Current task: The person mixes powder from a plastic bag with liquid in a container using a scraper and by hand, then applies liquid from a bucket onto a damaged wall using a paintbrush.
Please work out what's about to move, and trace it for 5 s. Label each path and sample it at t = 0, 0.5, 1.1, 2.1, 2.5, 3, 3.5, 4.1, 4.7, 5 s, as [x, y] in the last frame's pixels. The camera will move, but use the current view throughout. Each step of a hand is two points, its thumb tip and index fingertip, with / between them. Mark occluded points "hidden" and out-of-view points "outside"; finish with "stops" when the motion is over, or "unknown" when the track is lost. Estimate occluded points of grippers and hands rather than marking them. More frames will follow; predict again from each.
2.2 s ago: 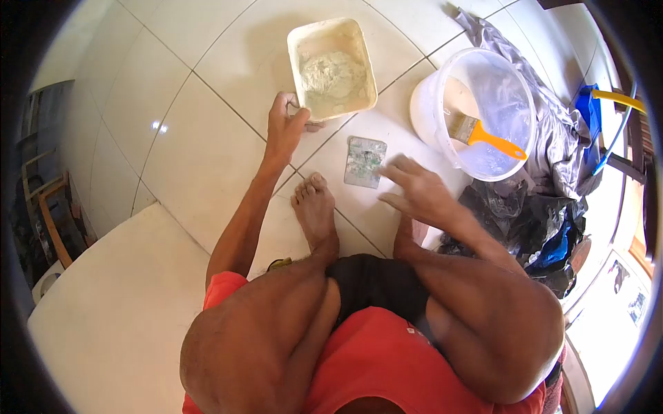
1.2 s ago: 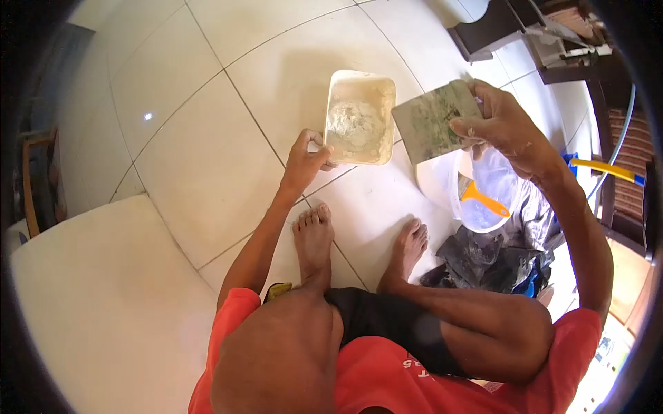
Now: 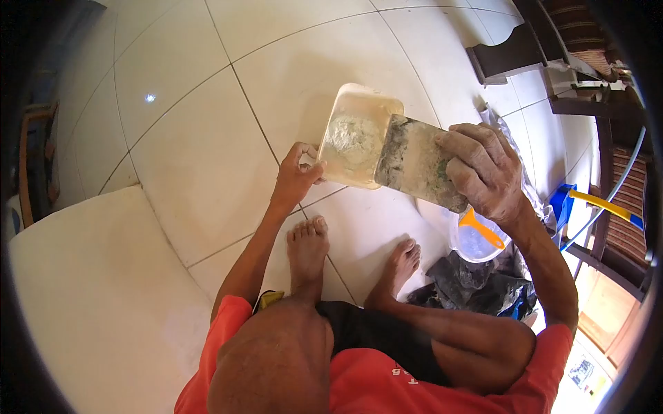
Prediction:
flat rectangular metal scraper: [427, 162] [375, 135] [361, 122] [355, 149] [359, 145] [353, 151] [368, 113] [381, 99] [373, 110] [367, 108]
left hand: [324, 162]/[316, 156] [325, 163]/[315, 157] [324, 165]/[316, 156] [324, 165]/[316, 157] [323, 166]/[316, 158] [323, 164]/[316, 157] [327, 165]/[317, 160] [324, 177]/[321, 151] [322, 184]/[318, 157] [323, 173]/[317, 151]
right hand: [451, 181]/[454, 163] [390, 136]/[392, 124] [377, 124]/[376, 118] [367, 159]/[359, 150] [369, 153]/[361, 146] [368, 148]/[363, 145] [383, 120]/[377, 111] [400, 100]/[404, 84] [396, 114]/[391, 101] [387, 108]/[377, 98]

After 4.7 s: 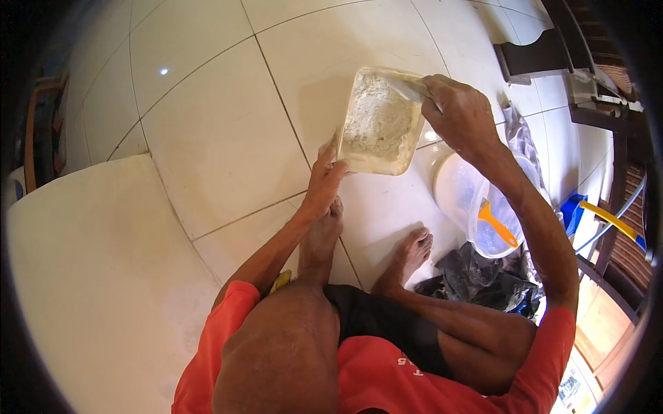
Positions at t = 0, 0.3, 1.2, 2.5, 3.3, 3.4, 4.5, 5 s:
cream rectangular plastic container: [381, 121] [376, 113] [374, 111] [377, 111] [366, 112] [370, 121] [375, 119] [357, 134]
flat rectangular metal scraper: [408, 88] [400, 86] [378, 95] hidden [371, 94] [359, 99] hidden hidden
left hand: [343, 162]/[340, 134] [345, 150]/[339, 127] [344, 141]/[339, 128] [344, 136]/[343, 125] [327, 111]/[329, 104] [334, 93]/[338, 86] [342, 83]/[356, 66] [346, 85]/[368, 75]
right hand: [429, 95]/[425, 82] [420, 89]/[409, 78] [394, 103]/[388, 96] [376, 129]/[366, 128] [393, 95]/[382, 90] [388, 104]/[374, 103] [374, 102]/[362, 98] [365, 141]/[359, 136]

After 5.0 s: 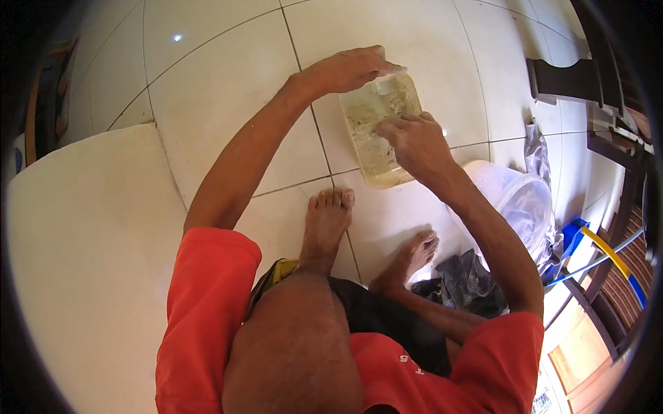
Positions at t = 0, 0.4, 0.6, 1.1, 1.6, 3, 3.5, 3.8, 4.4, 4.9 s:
cream rectangular plastic container: [382, 129] [361, 148] stops
flat rectangular metal scraper: hidden hidden hidden [357, 126] hidden hidden [363, 142] [361, 141] [355, 138] [355, 150]
left hand: [379, 76]/[403, 69] [372, 90]/[399, 94] [369, 89]/[394, 96] [376, 93]/[397, 94] [373, 93]/[392, 94] [379, 96]/[400, 99] [378, 96]/[399, 97] [378, 98]/[397, 99] stops
right hand: [391, 138]/[385, 132] [366, 123]/[362, 116] [353, 151]/[349, 145] [371, 133]/[367, 125] [370, 158]/[372, 157] [365, 166]/[363, 163] [382, 137]/[378, 133] [359, 175]/[358, 171] [375, 139]/[379, 138] [365, 180]/[360, 171]

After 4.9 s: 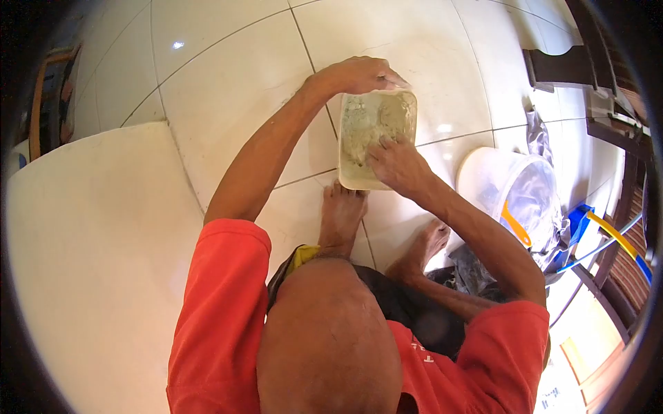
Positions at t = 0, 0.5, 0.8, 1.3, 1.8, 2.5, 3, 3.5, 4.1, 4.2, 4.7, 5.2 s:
flat rectangular metal scraper: [370, 137] [371, 148] [372, 155] hidden hidden [376, 157] [373, 126] hidden hidden hidden [387, 109] [392, 105]
left hand: [390, 88]/[403, 86] [391, 89]/[403, 86] [389, 88]/[403, 84] [394, 89]/[405, 86] [391, 89]/[405, 87] [390, 89]/[405, 85] [395, 89]/[401, 85] [395, 90]/[405, 88] [391, 74]/[397, 74] [374, 66]/[376, 60] [352, 153]/[344, 151] [357, 153]/[355, 146]
right hand: [380, 166]/[375, 157] [371, 134]/[368, 127] [384, 153]/[379, 146] [387, 142]/[386, 140] [389, 112]/[386, 108] [392, 149]/[385, 143] [390, 126]/[383, 121] [389, 147]/[383, 142] [384, 119]/[381, 111] [394, 114]/[392, 105] [542, 221]/[550, 221] [467, 230]/[465, 225]

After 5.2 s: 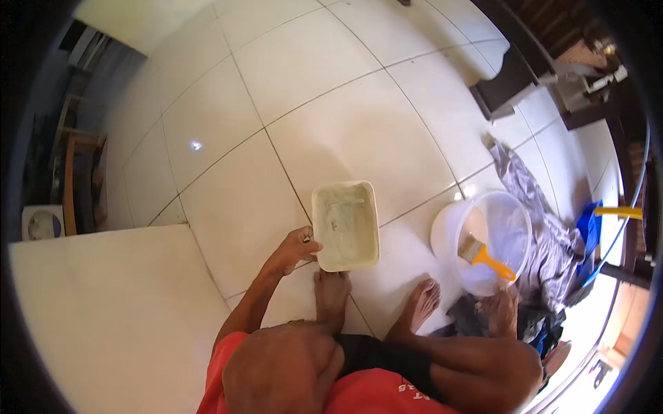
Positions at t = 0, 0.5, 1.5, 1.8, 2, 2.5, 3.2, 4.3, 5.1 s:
cream rectangular plastic container: [346, 226] [303, 153] hidden hidden hidden hidden hidden hidden hidden
flat rectangular metal scraper: [345, 198] [274, 122] hidden hidden hidden hidden hidden hidden hidden
translucent white plastic bucket: [484, 241] [518, 204] hidden hidden hidden hidden hidden hidden hidden
paintbrush with orange-yellow handle: [485, 259] [525, 224] hidden hidden hidden hidden hidden hidden hidden
left hand: [322, 243]/[323, 237] [278, 203]/[281, 193] unknown
right hand: [443, 286]/[446, 281] [549, 260]/[535, 251] unknown

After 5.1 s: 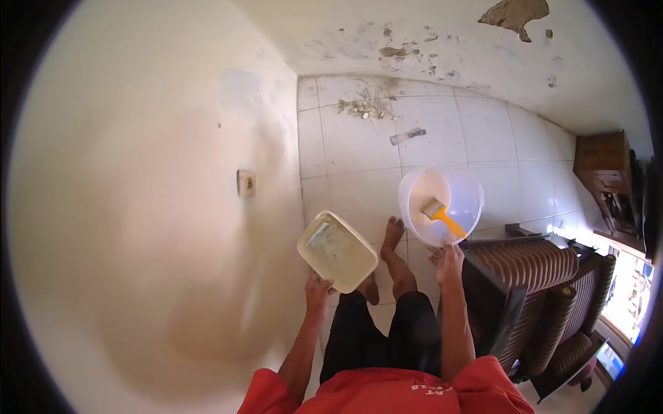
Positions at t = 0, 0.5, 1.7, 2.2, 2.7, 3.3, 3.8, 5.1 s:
cream rectangular plastic container: [338, 252] [342, 147] [346, 130] stops
flat rectangular metal scraper: [321, 235] [329, 132] [337, 121] stops
translucent white plastic bucket: [441, 204] [442, 125] [438, 101] [435, 99] [435, 99] [445, 105] [448, 110] [448, 110]
paintbrush with orange-yellow handle: [442, 216] [443, 135] [442, 111] [431, 103] [440, 100] [456, 115] [451, 90] [408, 70]
left hand: [331, 284]/[328, 274] [331, 180]/[329, 175] [338, 144]/[337, 142] [338, 147]/[337, 151] [411, 106]/[409, 99] [435, 112]/[429, 107] [406, 111]/[408, 104] [346, 146]/[346, 137]
right hand: [446, 243]/[441, 237] [448, 148]/[446, 149] [448, 112]/[451, 108] [429, 103]/[432, 101] [443, 99]/[443, 99] [460, 113]/[460, 115] [461, 100]/[458, 95] [404, 78]/[405, 73]

